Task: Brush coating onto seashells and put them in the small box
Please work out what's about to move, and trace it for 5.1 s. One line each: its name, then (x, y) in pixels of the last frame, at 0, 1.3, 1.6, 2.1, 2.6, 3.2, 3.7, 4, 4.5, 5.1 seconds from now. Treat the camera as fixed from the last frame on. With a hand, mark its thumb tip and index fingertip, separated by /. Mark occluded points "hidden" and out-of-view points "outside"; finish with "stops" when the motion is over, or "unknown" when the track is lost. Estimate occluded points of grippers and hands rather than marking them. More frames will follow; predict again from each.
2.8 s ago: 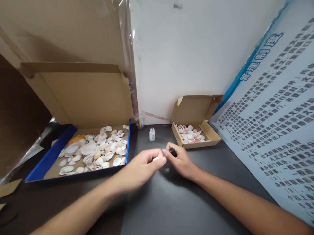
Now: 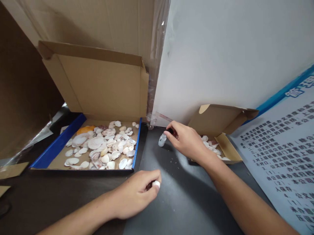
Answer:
small white seashell: (156, 185) (157, 184) (157, 184) hidden hidden hidden hidden hidden hidden (153, 155)
small brush with black cap handle: (170, 131) (168, 132) (168, 132) (169, 133) (170, 136) (168, 136) (169, 137) (177, 132) (182, 131) (184, 124)
left hand: (160, 184)/(153, 190) (160, 184)/(152, 190) (160, 185)/(153, 191) (155, 179)/(150, 188) (158, 146)/(161, 140) (164, 145)/(160, 144) (163, 144)/(159, 143) (163, 142)/(158, 138) (162, 143)/(158, 138) (153, 159)/(158, 154)
right hand: (166, 133)/(168, 132) (166, 134)/(166, 132) (167, 134)/(167, 131) (169, 136)/(166, 132) (169, 139)/(163, 135) (166, 140)/(169, 136) (167, 138)/(171, 136) (176, 134)/(179, 131) (185, 134)/(184, 130) (185, 130)/(185, 123)

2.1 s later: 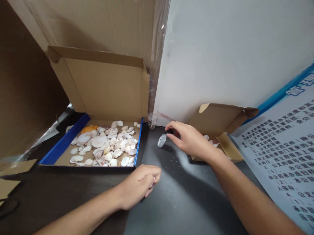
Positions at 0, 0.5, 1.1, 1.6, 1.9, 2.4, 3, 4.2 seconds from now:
small brush with black cap handle: (169, 132) (171, 134) (169, 135) (170, 135) (177, 130) (181, 129) (184, 122) (224, 169)
left hand: (155, 176)/(150, 184) (159, 144)/(162, 139) (164, 144)/(160, 143) (164, 143)/(159, 142) (163, 141)/(159, 137) (162, 141)/(159, 137) (154, 156)/(158, 152) (206, 152)/(204, 152)
right hand: (169, 135)/(166, 131) (169, 137)/(163, 133) (166, 138)/(169, 134) (167, 137)/(171, 135) (176, 132)/(179, 130) (184, 132)/(184, 128) (184, 128)/(185, 121) (232, 161)/(222, 170)

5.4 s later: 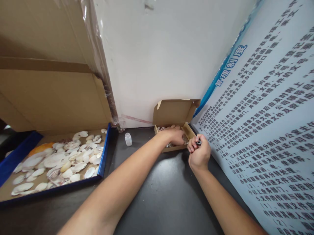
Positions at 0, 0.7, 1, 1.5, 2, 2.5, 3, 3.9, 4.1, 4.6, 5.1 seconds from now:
small white seashell: hidden hidden (182, 133) (128, 171) (125, 171) (124, 172) stops
small brush with black cap handle: (198, 142) (198, 142) (196, 143) (151, 159) (143, 163) (138, 171) stops
left hand: (181, 143)/(183, 140) (184, 142)/(182, 142) (181, 132)/(183, 133) (131, 167)/(129, 168) (128, 170)/(125, 175) (126, 172)/(122, 178) (127, 173)/(122, 180) stops
right hand: (199, 136)/(197, 142) (199, 136)/(197, 142) (198, 136)/(195, 144) (152, 153)/(153, 161) (140, 162)/(144, 166) (136, 170)/(139, 174) (136, 169)/(138, 175) (135, 173)/(137, 177) stops

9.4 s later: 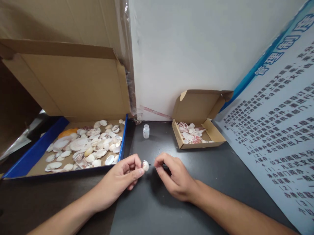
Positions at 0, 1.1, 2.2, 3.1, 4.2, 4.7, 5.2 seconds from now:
small brush with black cap handle: (162, 166) (159, 176) (163, 169) (162, 171) (163, 171) (161, 174) (161, 178)
right hand: (160, 168)/(158, 171) (158, 179)/(153, 183) (162, 170)/(159, 174) (159, 171)/(156, 175) (159, 172)/(156, 175) (160, 174)/(157, 179) (160, 180)/(156, 186)

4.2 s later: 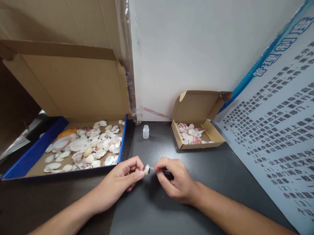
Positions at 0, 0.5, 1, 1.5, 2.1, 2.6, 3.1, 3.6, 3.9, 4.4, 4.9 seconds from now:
small brush with black cap handle: (162, 172) (161, 175) (161, 178) (162, 179) (163, 169) (163, 169) (162, 175) (162, 170) (160, 171) (160, 171) (162, 169)
right hand: (159, 172)/(155, 176) (159, 175)/(156, 179) (159, 181)/(155, 186) (160, 178)/(156, 185) (160, 171)/(156, 176) (161, 169)/(157, 173) (160, 175)/(157, 180) (160, 170)/(157, 172) (157, 174)/(154, 175) (158, 172)/(154, 175) (159, 172)/(156, 176)

